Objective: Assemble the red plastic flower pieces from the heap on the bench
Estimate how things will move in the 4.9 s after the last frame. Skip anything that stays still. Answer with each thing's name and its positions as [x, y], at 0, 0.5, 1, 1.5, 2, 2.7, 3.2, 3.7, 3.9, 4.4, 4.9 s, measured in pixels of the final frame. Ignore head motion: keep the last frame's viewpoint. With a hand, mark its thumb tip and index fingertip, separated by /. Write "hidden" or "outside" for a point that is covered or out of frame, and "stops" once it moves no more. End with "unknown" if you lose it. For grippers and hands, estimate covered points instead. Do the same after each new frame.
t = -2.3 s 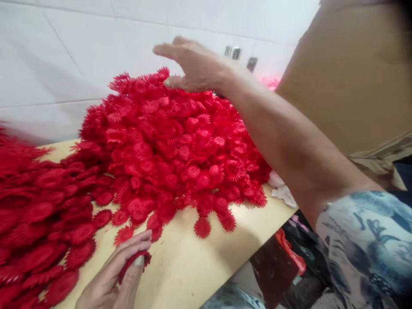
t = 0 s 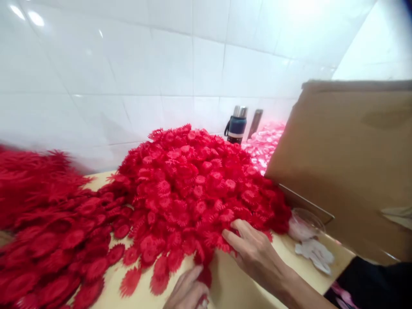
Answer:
stack of red plastic flower pieces: hidden hidden hidden hidden hidden [156, 291] outside outside outside outside outside
right hand: [235, 238]/[227, 244] [202, 157]/[207, 159] [192, 160]/[197, 157] [199, 158]/[204, 139] [202, 230]/[203, 219] [192, 260]/[190, 263] [190, 283]/[182, 287] outside outside outside [216, 299]/outside

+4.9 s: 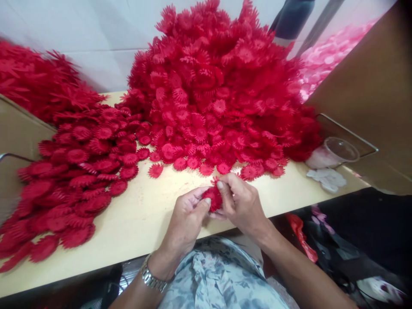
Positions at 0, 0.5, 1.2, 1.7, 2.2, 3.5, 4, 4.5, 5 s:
stack of red plastic flower pieces: [212, 199] [211, 194] [207, 198] [200, 194] [205, 198] [199, 192] [204, 195] [200, 192] [200, 198]
left hand: [219, 199]/[222, 193] [212, 197]/[218, 185] [207, 196]/[211, 183] [201, 190]/[206, 183] [207, 193]/[216, 185] [203, 190]/[210, 180] [206, 195]/[210, 186] [202, 190]/[209, 181] [203, 194]/[207, 188]
right hand: [225, 181]/[222, 190] [214, 194]/[214, 188] [221, 184]/[213, 189] [238, 173]/[227, 163] [207, 193]/[207, 197] [202, 190]/[203, 195] [218, 173]/[217, 181] [203, 189]/[204, 193] [224, 168]/[223, 174]

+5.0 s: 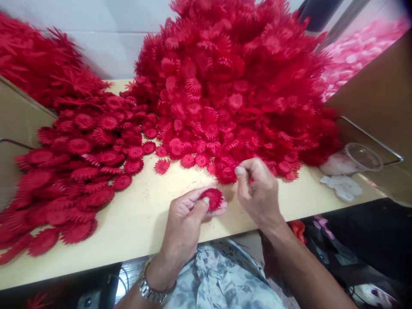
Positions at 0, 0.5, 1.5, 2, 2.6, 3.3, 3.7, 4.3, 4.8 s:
stack of red plastic flower pieces: [212, 199] [213, 196] [212, 198] [211, 201] [211, 202] [195, 203] [193, 192] [206, 194] [214, 197]
left hand: [215, 195]/[219, 188] [221, 197]/[225, 184] [217, 197]/[221, 186] [211, 200]/[218, 185] [211, 202]/[214, 195] [198, 196]/[198, 191] [196, 190]/[200, 189] [209, 185]/[208, 192] [215, 192]/[213, 207]
right hand: [239, 169]/[237, 175] [217, 193]/[215, 199] [215, 194]/[211, 201] [220, 194]/[215, 200] [221, 194]/[220, 202] [253, 173]/[252, 178] [232, 182]/[232, 185] [223, 206]/[221, 193] [215, 204]/[220, 206]

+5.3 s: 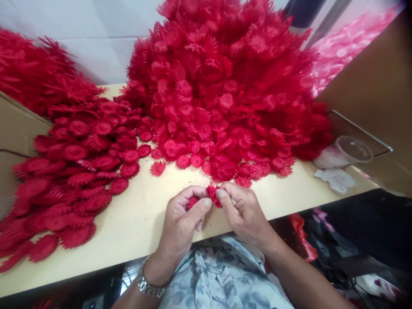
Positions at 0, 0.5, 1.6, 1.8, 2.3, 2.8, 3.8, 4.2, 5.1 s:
stack of red plastic flower pieces: [206, 197] [208, 204] [204, 194] [201, 194] [201, 204] [193, 200] [184, 193] stops
single red plastic flower piece: hidden hidden [233, 172] [235, 173] [225, 187] [214, 200] hidden hidden hidden
left hand: [212, 198]/[209, 198] [213, 201]/[208, 211] [203, 192]/[201, 192] [201, 193]/[198, 193] [199, 201]/[203, 201] [193, 193]/[195, 200] [180, 185]/[185, 180] [184, 189]/[188, 189] [177, 191]/[182, 188]
right hand: [218, 192]/[225, 210] [222, 191]/[219, 197] [227, 175]/[225, 178] [225, 172]/[225, 180] [210, 189]/[226, 198] [210, 184]/[221, 206] [193, 186]/[190, 196] [192, 189]/[194, 203] [188, 185]/[197, 203]

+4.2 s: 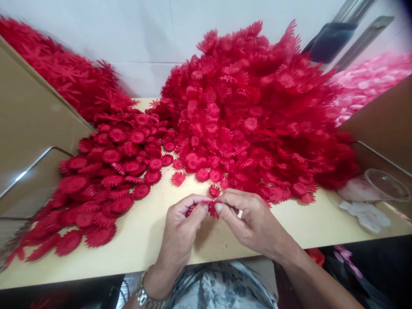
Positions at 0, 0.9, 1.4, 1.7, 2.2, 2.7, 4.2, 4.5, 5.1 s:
stack of red plastic flower pieces: [209, 209] [207, 206] [205, 204] [203, 211] [190, 193] [189, 206] [207, 217] [205, 214] [192, 215]
left hand: [209, 202]/[211, 203] [203, 204]/[206, 201] [206, 206]/[207, 209] [206, 203]/[202, 214] [195, 169]/[203, 169] [188, 196]/[194, 191] [215, 215]/[219, 207] [210, 213]/[212, 204] [201, 207]/[199, 205]
right hand: [218, 203]/[218, 218] [214, 200]/[221, 219] [211, 201]/[216, 213] [224, 187]/[221, 197] [230, 161]/[228, 164] [215, 182]/[216, 185] [212, 215]/[214, 220] [209, 219]/[207, 214] [229, 158]/[226, 166]

